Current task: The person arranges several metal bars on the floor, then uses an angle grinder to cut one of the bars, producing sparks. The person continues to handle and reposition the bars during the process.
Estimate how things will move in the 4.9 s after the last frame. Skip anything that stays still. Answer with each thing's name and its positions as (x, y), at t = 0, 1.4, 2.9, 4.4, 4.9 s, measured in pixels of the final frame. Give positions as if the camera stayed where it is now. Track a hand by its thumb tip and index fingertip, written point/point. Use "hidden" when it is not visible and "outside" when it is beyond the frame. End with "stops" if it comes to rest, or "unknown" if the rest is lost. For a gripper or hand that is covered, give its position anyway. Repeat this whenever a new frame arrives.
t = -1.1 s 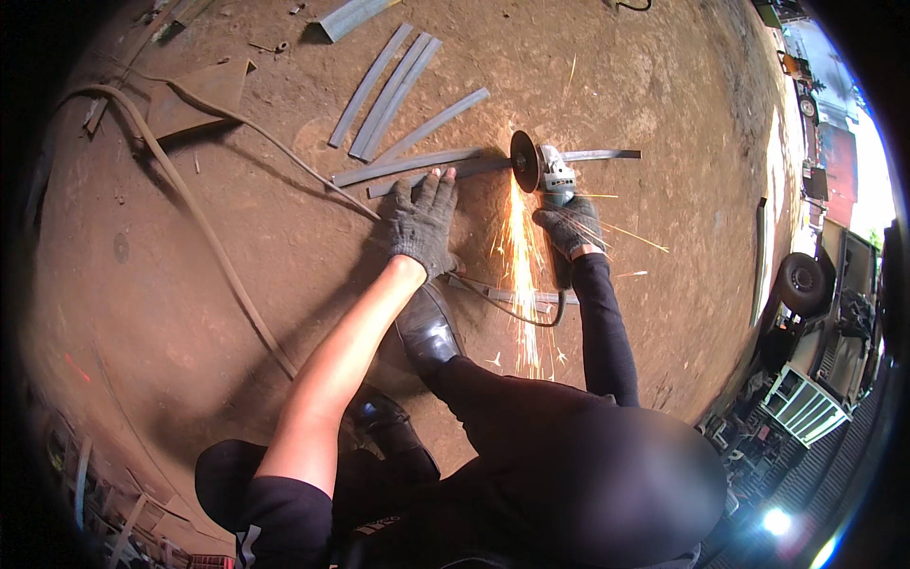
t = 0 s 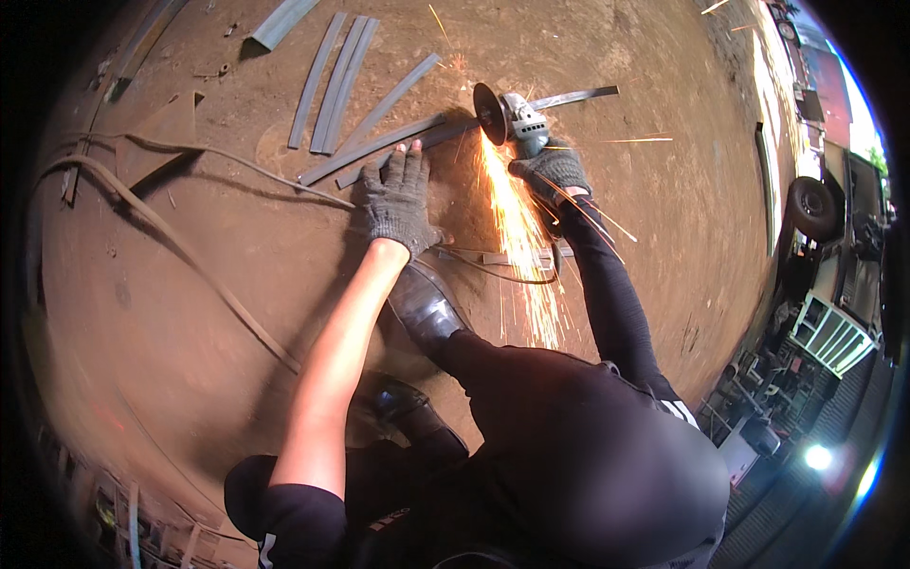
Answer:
teal angle grinder: (528, 132) (535, 132) (533, 135) (487, 106) (417, 68)
long flat metal bar: (466, 127) (474, 127) hidden (428, 144) (428, 144)
right hand: (516, 169)/(537, 161) (523, 173)/(543, 163) (522, 173)/(541, 165) (488, 107)/(453, 102) (422, 115)/(415, 86)

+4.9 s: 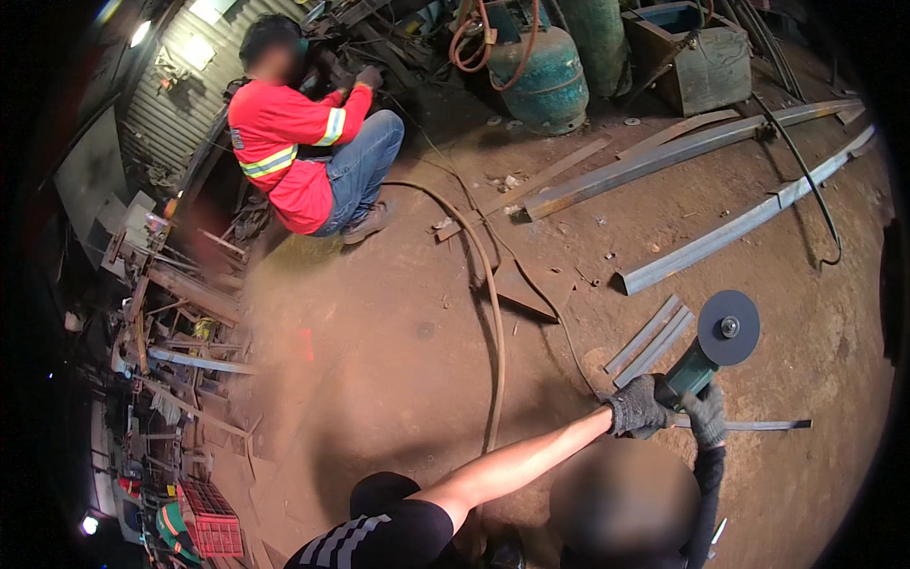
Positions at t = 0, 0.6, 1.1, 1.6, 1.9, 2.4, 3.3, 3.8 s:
teal angle grinder: (698, 363) (633, 317) (665, 332) (669, 343) (678, 345) (681, 349) (672, 361) (672, 361)
long flat metal bar: (734, 425) (716, 422) (706, 439) (769, 487) (790, 468) (742, 346) (609, 478) (581, 546)
left hand: (675, 425)/(671, 395) (627, 360)/(619, 354) (649, 375)/(636, 356) (659, 387)/(646, 374) (658, 389)/(643, 374) (673, 380)/(665, 353) (542, 459)/(531, 449) (510, 542)/(504, 536)
right hand: (686, 396)/(692, 373) (746, 436)/(750, 422) (742, 452)/(742, 448) (783, 515)/(789, 518) (785, 510)/(787, 517) (750, 415)/(761, 417) (626, 493)/(638, 490) (599, 554)/(606, 553)

